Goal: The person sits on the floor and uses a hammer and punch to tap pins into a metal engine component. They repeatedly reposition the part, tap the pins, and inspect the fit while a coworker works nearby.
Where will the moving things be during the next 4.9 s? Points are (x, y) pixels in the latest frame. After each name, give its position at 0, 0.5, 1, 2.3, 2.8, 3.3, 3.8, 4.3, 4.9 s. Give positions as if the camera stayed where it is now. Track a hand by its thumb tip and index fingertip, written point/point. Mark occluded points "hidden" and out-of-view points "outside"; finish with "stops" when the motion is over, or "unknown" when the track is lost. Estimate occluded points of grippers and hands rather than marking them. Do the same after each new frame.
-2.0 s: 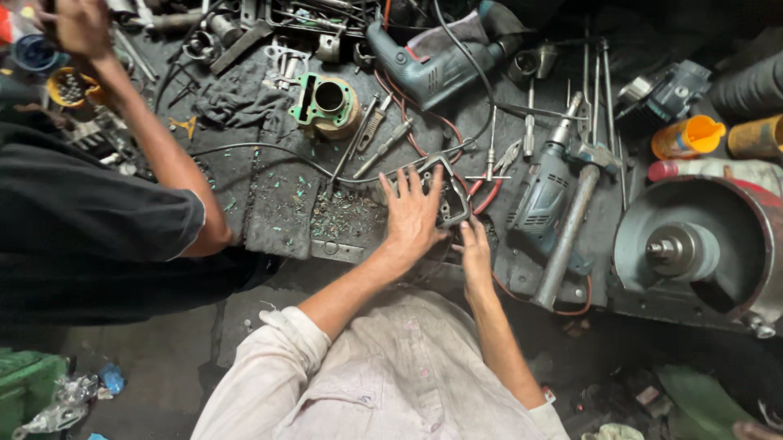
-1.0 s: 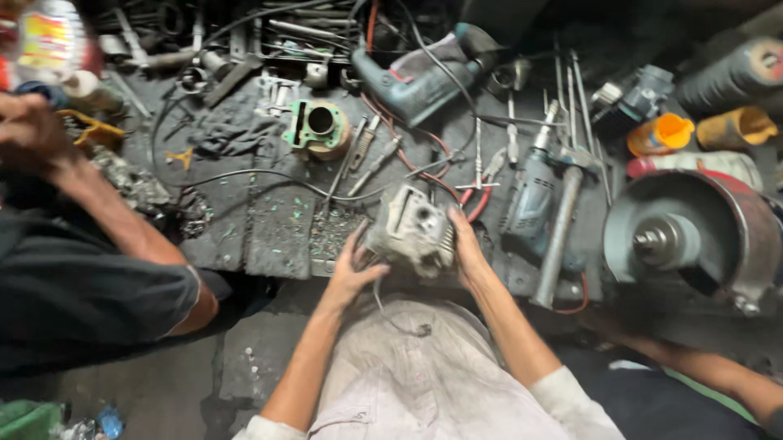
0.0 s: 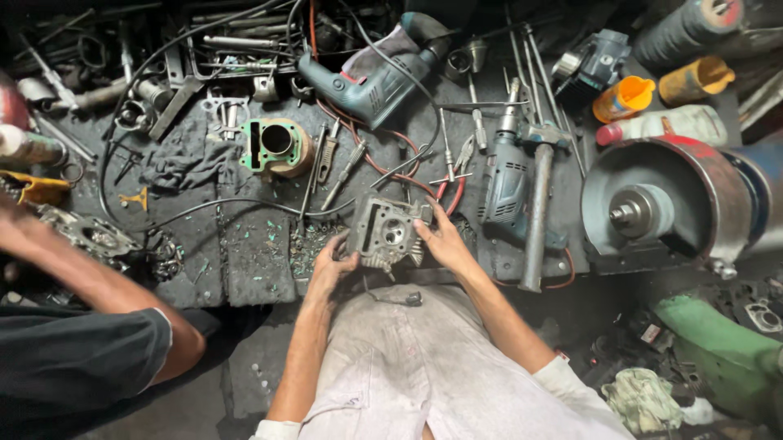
grey metal cylinder head: (389, 232) (377, 231) (380, 224) (379, 226) (376, 225) (376, 224) (379, 227) stops
left hand: (361, 253)/(353, 226) (361, 258)/(349, 231) (359, 248)/(346, 219) (362, 212)/(365, 191) (358, 217)/(364, 201) (356, 225)/(365, 207) (362, 221)/(369, 206) (364, 219)/(374, 208) (362, 220)/(370, 195)
right hand: (412, 219)/(423, 191) (400, 215)/(406, 182) (409, 212)/(417, 182) (383, 232)/(392, 184) (370, 230)/(393, 178) (371, 231)/(387, 191) (380, 225)/(393, 192) (387, 220)/(397, 188) (388, 220)/(400, 188)

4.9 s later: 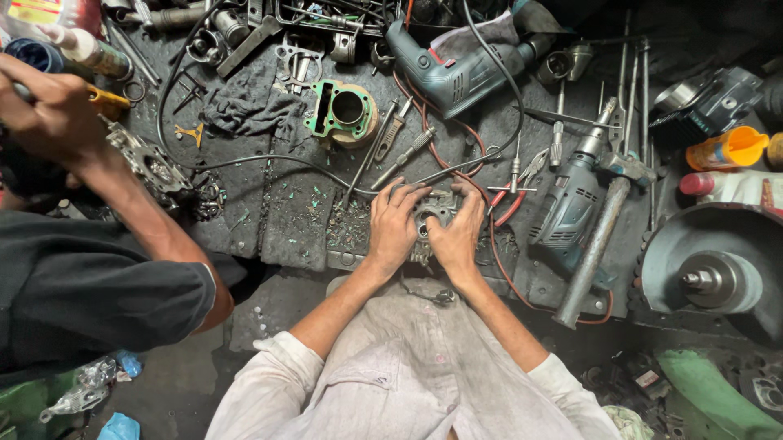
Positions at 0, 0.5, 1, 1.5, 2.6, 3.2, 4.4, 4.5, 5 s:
grey-blue drill with silver chuck: (569, 208) (569, 208) (569, 208) (569, 208) (567, 207) (511, 230) (558, 190) (550, 196) (579, 157)
left hand: (410, 210)/(426, 187) (409, 211)/(422, 191) (407, 213)/(421, 198) (393, 212)/(412, 199) (440, 225)/(431, 190) (442, 222)/(434, 190) (453, 219)/(441, 187) stops
right hand: (435, 216)/(457, 187) (431, 217)/(448, 188) (428, 220)/(437, 201) (480, 220)/(483, 189) (536, 203)/(594, 176) (490, 231)/(530, 206) (529, 201)/(578, 182) (512, 217)/(556, 194) (542, 189)/(554, 179)

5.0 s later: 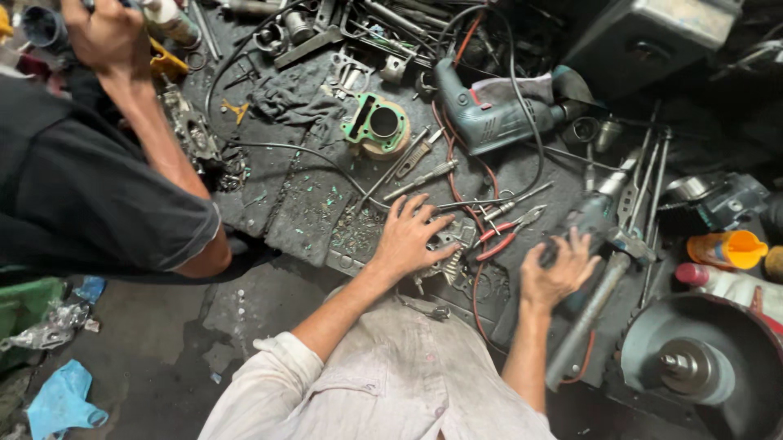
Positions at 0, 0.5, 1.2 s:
grey-blue drill with silver chuck: (585, 224) (606, 216) (590, 224)
right hand: (544, 245)/(557, 238) (566, 230)/(567, 228) (517, 234)/(530, 223)

